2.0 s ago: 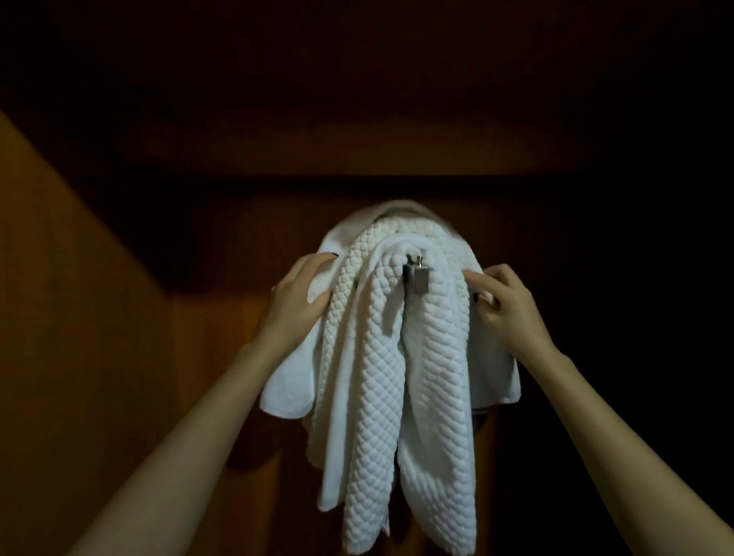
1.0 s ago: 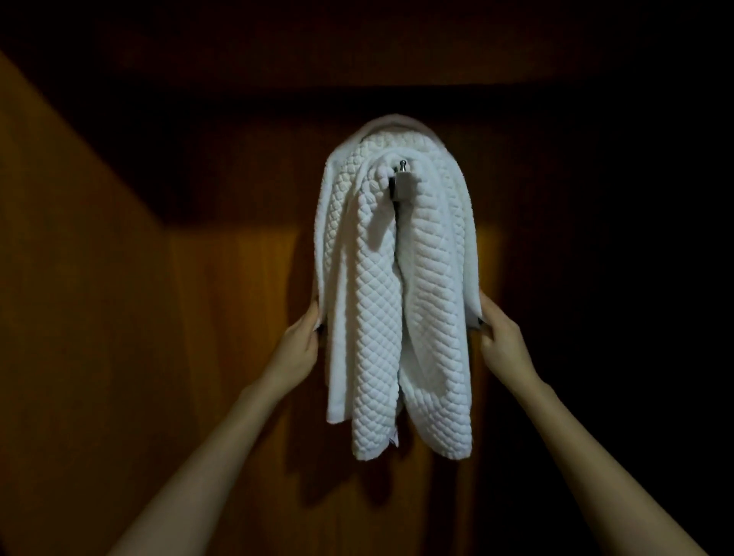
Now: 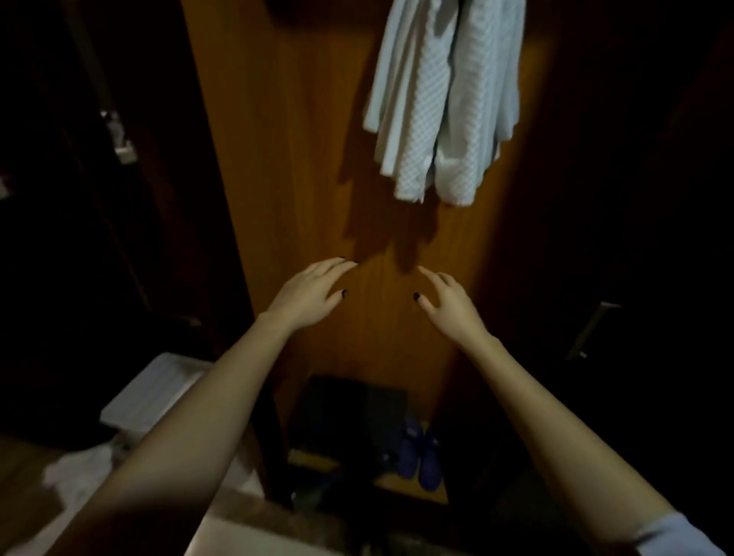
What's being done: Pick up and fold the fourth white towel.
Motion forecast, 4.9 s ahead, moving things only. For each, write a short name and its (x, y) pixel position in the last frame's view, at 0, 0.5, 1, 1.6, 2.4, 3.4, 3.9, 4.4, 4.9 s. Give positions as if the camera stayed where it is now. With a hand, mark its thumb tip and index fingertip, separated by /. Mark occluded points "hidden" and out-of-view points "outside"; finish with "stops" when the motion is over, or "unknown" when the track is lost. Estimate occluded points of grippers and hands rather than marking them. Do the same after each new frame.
textured white towel with embossed logo: hidden outside outside outside outside outside outside (296, 439) (396, 400)
left hand: (343, 287)/(354, 258) (217, 550)/(217, 502) outside outside outside outside outside (193, 389)/(189, 399) (332, 302)/(331, 288)
right hand: (418, 294)/(422, 265) (279, 500)/(279, 459) outside outside outside outside (192, 363)/(187, 360) (371, 314)/(372, 319) (462, 314)/(451, 305)

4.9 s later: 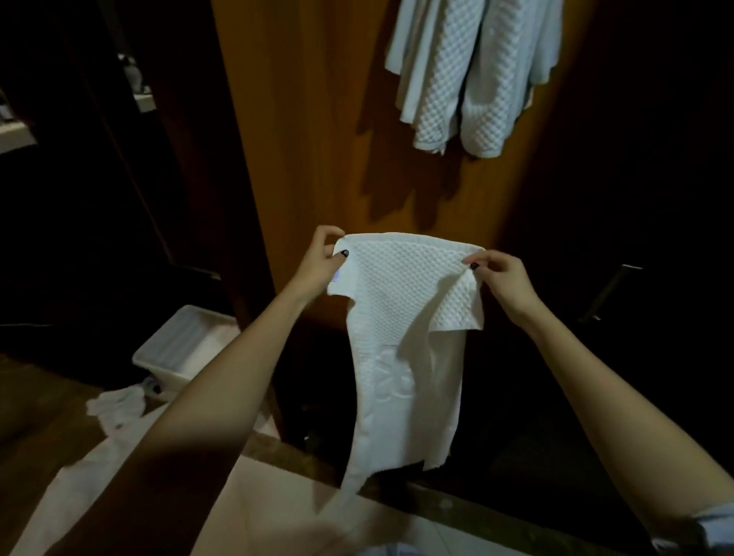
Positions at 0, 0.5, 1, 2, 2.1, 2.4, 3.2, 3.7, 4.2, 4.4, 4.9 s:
textured white towel with embossed logo: (404, 350) (409, 312) (392, 321) (413, 313) (417, 309) (431, 309) (471, 333) (436, 319) (414, 314) (420, 314) (429, 290)
left hand: (345, 253)/(345, 239) (398, 258)/(419, 238) (412, 244)/(423, 241) (415, 250)/(427, 262) (420, 250)/(428, 259) (426, 271)/(433, 269) (408, 305)/(422, 306) (446, 240)/(461, 234) (444, 241)/(445, 235) (441, 227)/(440, 221) (438, 201)/(440, 202)
right hand: (476, 271)/(465, 261) (442, 269)/(439, 245) (435, 260)/(437, 253) (461, 227)/(477, 243) (472, 225)/(486, 241) (498, 219)/(505, 234) (556, 231)/(556, 248) (512, 237)/(522, 255) (483, 217)/(487, 237) (479, 231)/(505, 249) (500, 267)/(512, 267)

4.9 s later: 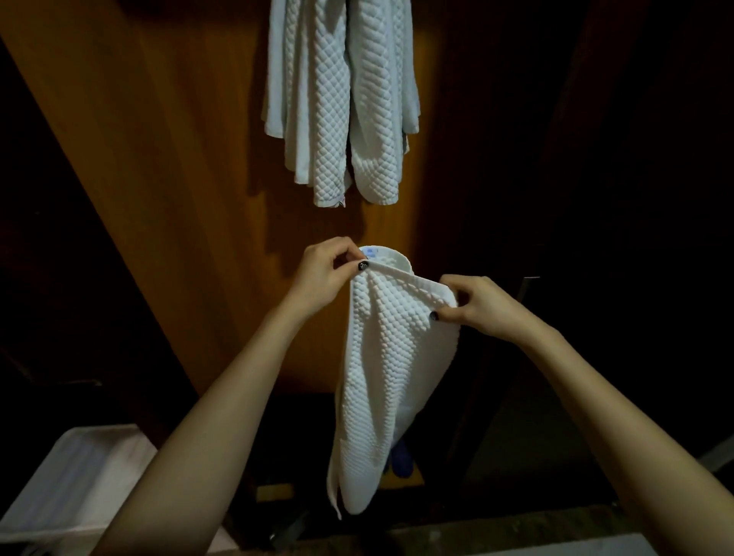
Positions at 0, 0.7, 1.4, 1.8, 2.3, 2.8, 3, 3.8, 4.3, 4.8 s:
textured white towel with embossed logo: (384, 367) (347, 351) (378, 389) (370, 389) (379, 398) (377, 390) (370, 369) (393, 284) (387, 266) (370, 272)
left hand: (361, 263)/(363, 263) (292, 247)/(292, 249) (301, 276)/(305, 273) (356, 272)/(358, 267) (373, 257)/(378, 247) (375, 257)/(377, 225) (351, 229)/(340, 195) (361, 159)/(362, 127) (383, 80)/(369, 49) (353, 154)/(343, 123)
right hand: (435, 312)/(446, 310) (426, 290)/(442, 294) (440, 267)/(440, 266) (405, 303)/(403, 290) (376, 267)/(377, 261) (382, 246)/(390, 240) (419, 252)/(424, 238) (434, 96)/(429, 50) (405, 257)/(409, 203) (382, 215)/(373, 189)

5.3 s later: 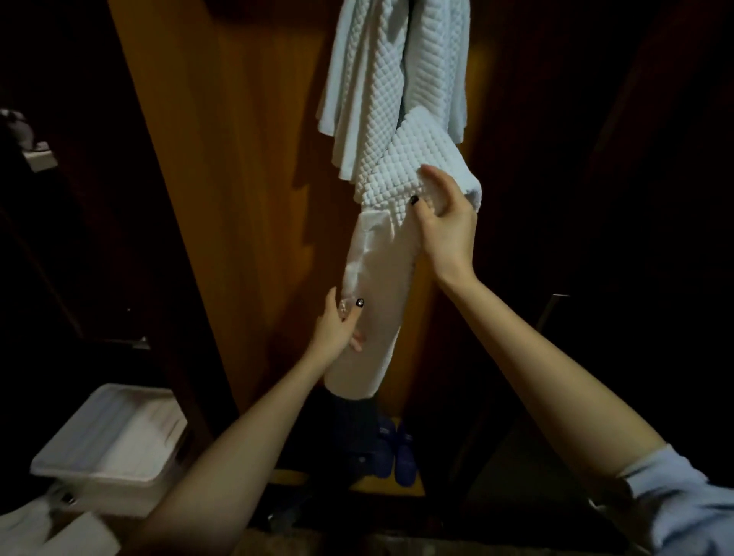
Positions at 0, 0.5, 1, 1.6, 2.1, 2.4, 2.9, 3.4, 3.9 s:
textured white towel with embossed logo: (384, 246) (396, 336) (416, 348) (406, 342) (395, 293) (384, 294) (387, 287) (436, 255) (502, 296)
left hand: (359, 303)/(336, 286) (381, 288)/(370, 263) (400, 280)/(383, 236) (394, 275)/(380, 234) (390, 216)/(383, 192) (376, 204)/(376, 177) (361, 279)/(367, 259) (399, 308)/(386, 314) (448, 356)/(423, 349)
right hand: (421, 202)/(422, 170) (439, 249)/(441, 216) (446, 264)/(462, 219) (442, 243)/(475, 188) (447, 248)/(467, 210) (431, 239)/(457, 197) (429, 242)/(450, 205) (477, 231)/(496, 193) (574, 286)/(601, 243)

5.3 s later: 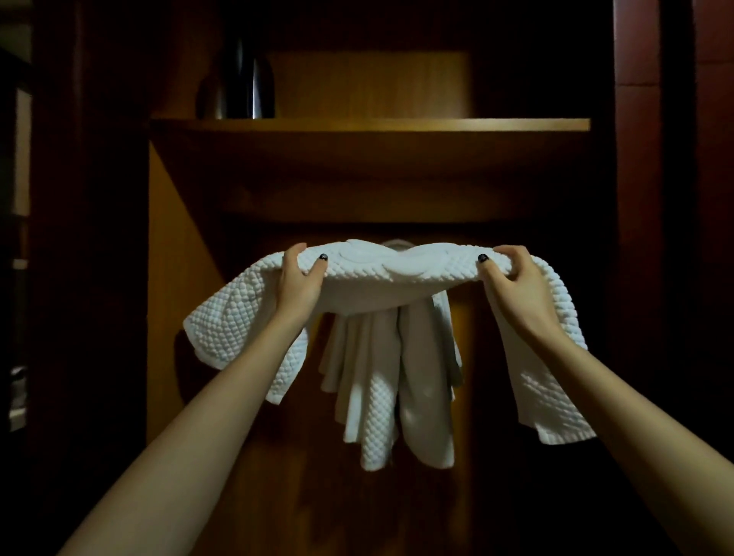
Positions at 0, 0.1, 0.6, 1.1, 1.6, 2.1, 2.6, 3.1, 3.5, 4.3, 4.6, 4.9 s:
textured white towel with embossed logo: (390, 269) (392, 259) (392, 247) (396, 251) (398, 216) (394, 270) (393, 266) (402, 251) (403, 256) (398, 255) (400, 265) (401, 257)
left hand: (320, 257)/(304, 243) (325, 244)/(309, 233) (315, 226)/(305, 215) (307, 225)/(296, 213) (314, 212)/(303, 202) (341, 303)/(335, 294) (361, 292)/(354, 267) (352, 263)/(371, 227) (382, 270)/(376, 237) (370, 271)/(378, 250) (364, 285)/(377, 265) (382, 280)/(380, 255)
right hand: (482, 257)/(494, 246) (477, 243)/(488, 235) (491, 225)/(489, 230) (497, 233)/(495, 232) (493, 199)/(491, 199) (465, 294)/(459, 311) (439, 296)/(432, 252) (433, 258)/(432, 233) (426, 277)/(435, 249) (425, 270)/(432, 260) (432, 284)/(430, 277) (427, 284)/(419, 253)

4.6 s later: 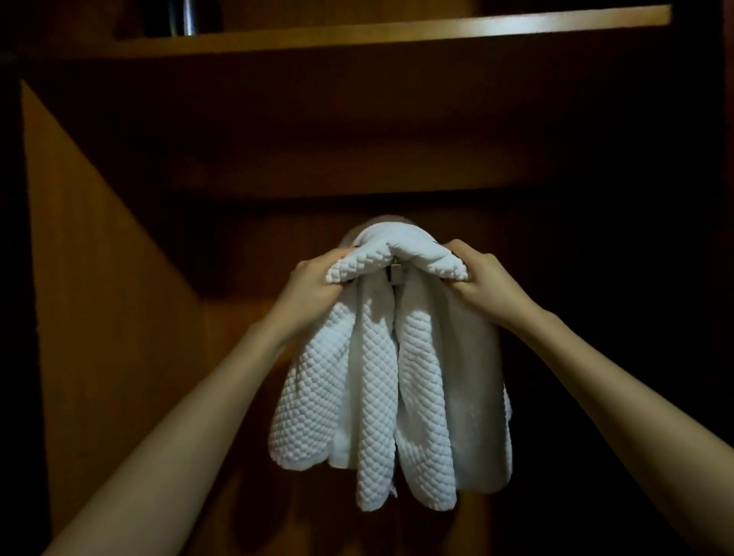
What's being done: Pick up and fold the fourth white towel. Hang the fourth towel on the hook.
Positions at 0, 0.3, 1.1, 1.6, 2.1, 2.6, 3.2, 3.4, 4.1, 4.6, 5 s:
left hand: (347, 276)/(363, 248) (370, 268)/(366, 235) (364, 361)/(334, 307) (330, 407)/(329, 380) (379, 373)/(342, 335) (357, 275)/(369, 229) (364, 279)/(367, 236) (396, 325)/(353, 271) (342, 445)/(325, 421) (369, 498)/(330, 458) outside
right hand: (437, 271)/(433, 261) (429, 271)/(418, 229) (442, 369)/(473, 298) (478, 411)/(491, 360) (458, 389)/(482, 327) (445, 280)/(434, 231) (430, 294)/(416, 247) (429, 313)/(441, 253) (490, 453)/(501, 397) (446, 526)/(467, 460) outside

